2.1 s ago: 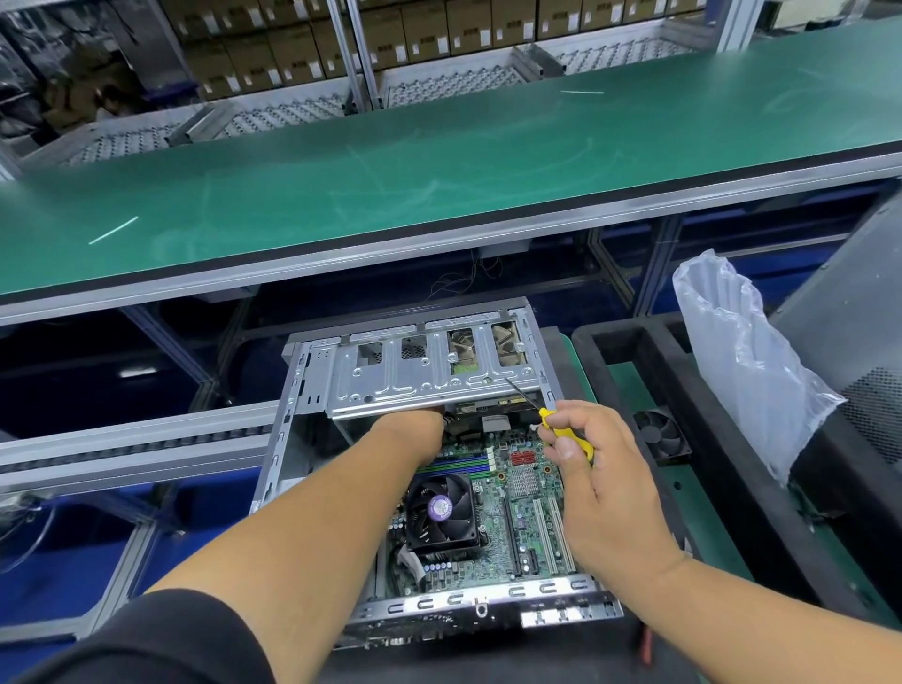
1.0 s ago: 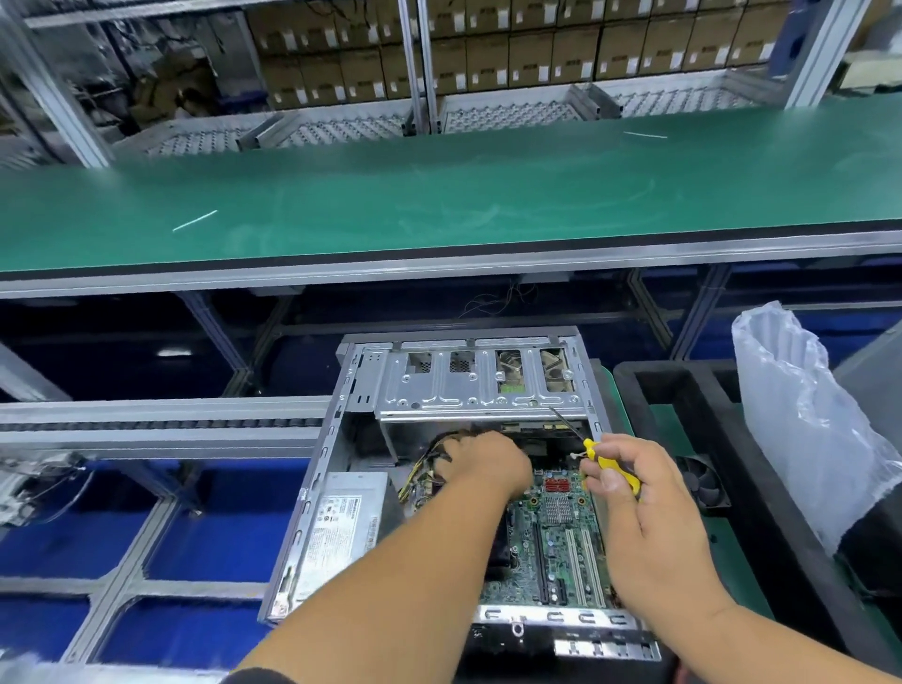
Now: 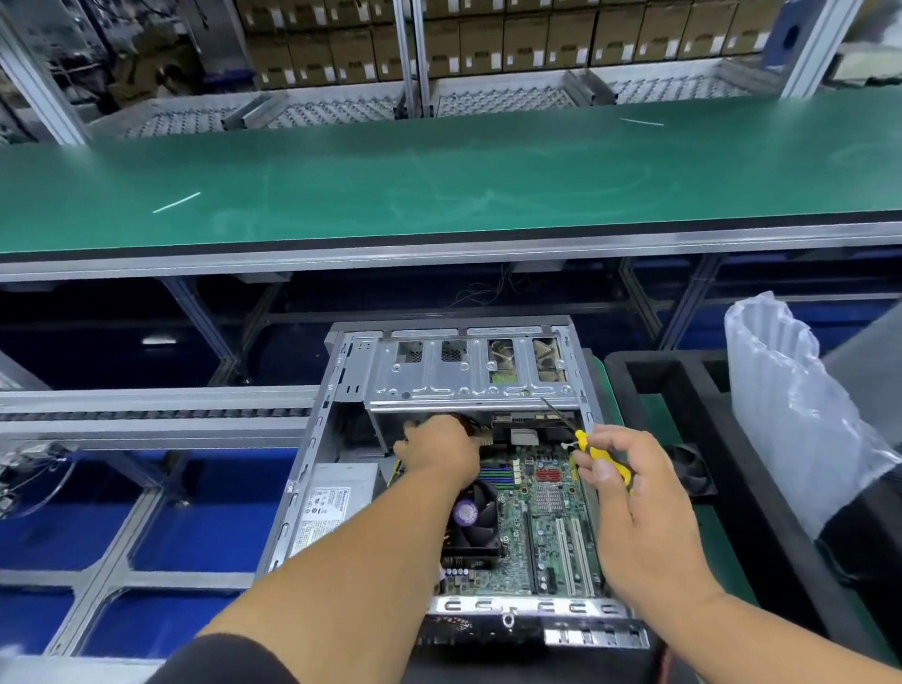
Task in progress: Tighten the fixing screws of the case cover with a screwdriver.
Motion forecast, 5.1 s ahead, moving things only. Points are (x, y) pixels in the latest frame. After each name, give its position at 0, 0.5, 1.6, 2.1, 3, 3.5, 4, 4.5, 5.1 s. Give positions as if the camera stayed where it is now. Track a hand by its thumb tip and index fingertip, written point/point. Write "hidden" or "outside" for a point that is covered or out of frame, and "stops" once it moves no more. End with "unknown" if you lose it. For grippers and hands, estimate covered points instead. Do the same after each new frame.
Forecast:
yellow and black screwdriver: (592, 448) (594, 449) (595, 451) (587, 450) (853, 635) (749, 677) (771, 652) stops
black cable bundle with white labels: hidden hidden hidden hidden outside outside (844, 593) outside outside
left hand: (473, 438)/(451, 449) (482, 439)/(461, 455) (460, 442)/(461, 455) (464, 444)/(464, 454) (886, 582)/(867, 600) (791, 625)/(780, 623) (792, 618)/(780, 598) outside (725, 408)/(786, 427)
right hand: (604, 460)/(587, 443) (613, 461)/(592, 440) (611, 458)/(593, 442) (597, 461)/(585, 442) (888, 681)/(880, 621) outside (843, 627)/(843, 623) outside outside

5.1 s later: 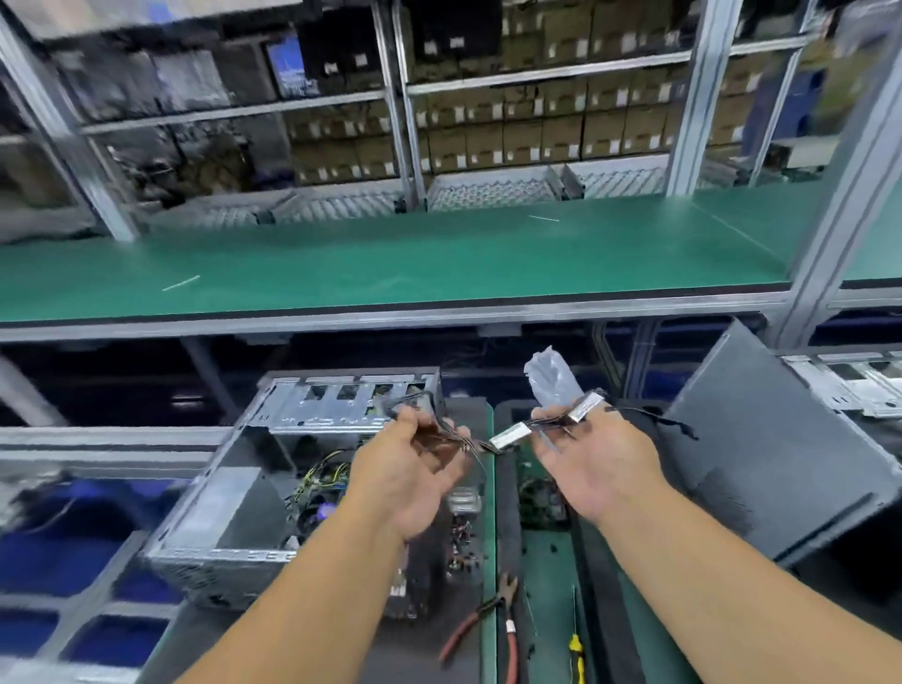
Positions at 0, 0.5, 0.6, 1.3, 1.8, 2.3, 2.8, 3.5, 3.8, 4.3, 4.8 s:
black cable bundle with white labels: (519, 433) (387, 431) (371, 433) (337, 417) (359, 457) (424, 414) (374, 488) (378, 515) stops
left hand: (413, 412)/(435, 421) (305, 396)/(339, 371) (299, 399)/(340, 391) (329, 353)/(345, 359) (294, 373)/(309, 383) (287, 415)/(299, 420) (311, 388)/(317, 393) (389, 455)/(403, 466) (388, 448)/(402, 457) stops
right hand: (570, 410)/(558, 398) (446, 377)/(425, 373) (419, 367)/(395, 374) (351, 439)/(334, 451) (442, 398)/(427, 395) (502, 360)/(493, 337) (414, 389)/(407, 399) (415, 435)/(396, 470) (417, 443)/(397, 478) (412, 444)/(394, 480) (404, 448)/(390, 486)

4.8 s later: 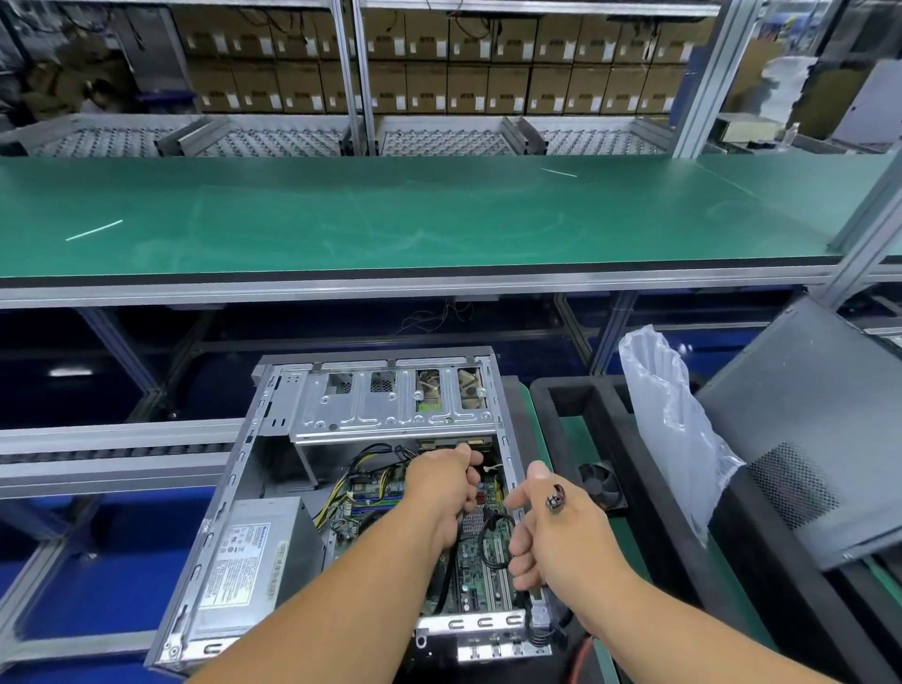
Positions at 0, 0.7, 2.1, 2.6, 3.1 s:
black cable bundle with white labels: (495, 543) (495, 537) (471, 534) (481, 519) (470, 507)
left hand: (462, 448)/(481, 462) (435, 566)/(419, 587) (445, 570)/(446, 568) (449, 518)/(460, 510) (435, 489)/(457, 480)
right hand: (532, 466)/(511, 513) (521, 469)/(503, 506) (461, 493)/(471, 513) (474, 493)/(470, 501) (472, 516)/(458, 515)

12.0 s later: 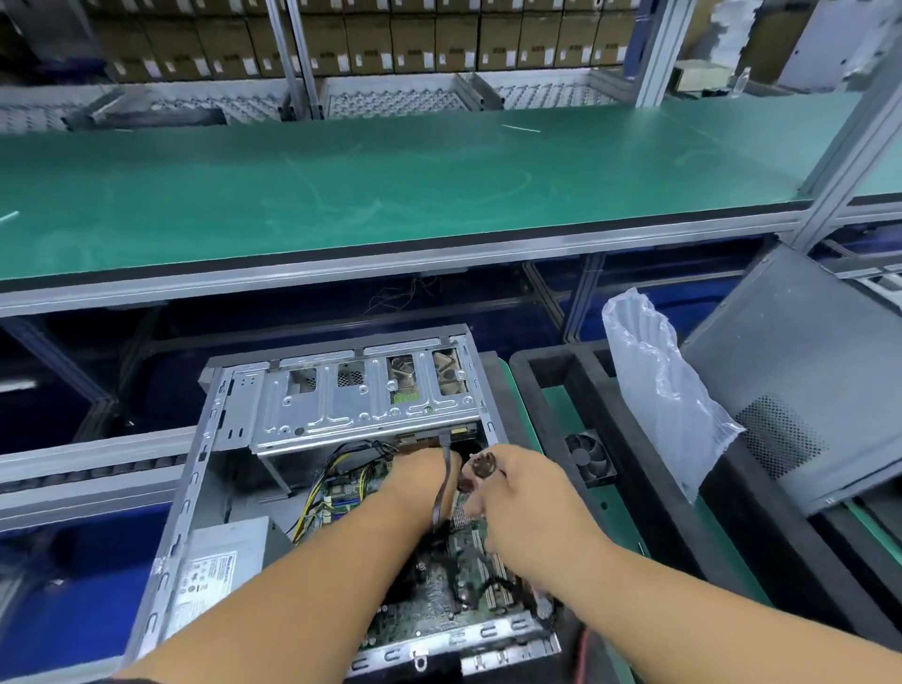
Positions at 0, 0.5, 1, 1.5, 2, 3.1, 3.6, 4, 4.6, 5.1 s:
black cable bundle with white labels: (448, 501) (449, 508) (433, 493) (397, 529) (419, 517) (405, 517) (401, 524) stops
right hand: (491, 478)/(470, 493) (467, 475)/(453, 502) (433, 489)/(439, 510) (441, 497)/(422, 502) (485, 481)/(463, 470) (409, 532)/(401, 505) (408, 539)/(398, 519) (407, 544)/(399, 523) (405, 547)/(399, 524) (404, 538)/(402, 517)

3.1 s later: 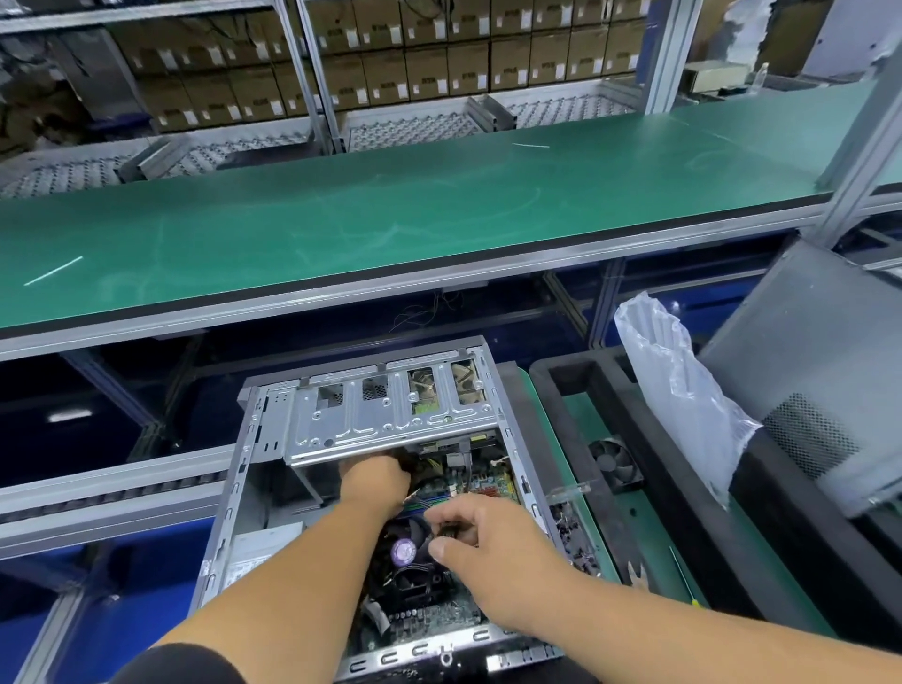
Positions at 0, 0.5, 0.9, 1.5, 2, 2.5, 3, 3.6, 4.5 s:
black cable bundle with white labels: (430, 525) (427, 532) (430, 533) (426, 535) (426, 534) (429, 519) (424, 503) (444, 526) (432, 517)
left hand: (397, 467)/(394, 476) (385, 484)/(393, 480) (392, 472)/(386, 496) (393, 477)/(385, 502) (396, 476)/(394, 491) (395, 480)/(397, 491) (433, 536)/(429, 547) (410, 489)/(440, 531) (345, 487)/(369, 488)
right hand: (432, 536)/(424, 511) (432, 544)/(422, 524) (431, 548)/(423, 528) (429, 551)/(423, 529) (428, 542)/(426, 523) (423, 527)/(427, 508) (435, 476)/(414, 444) (462, 482)/(452, 499) (525, 426)/(499, 487)

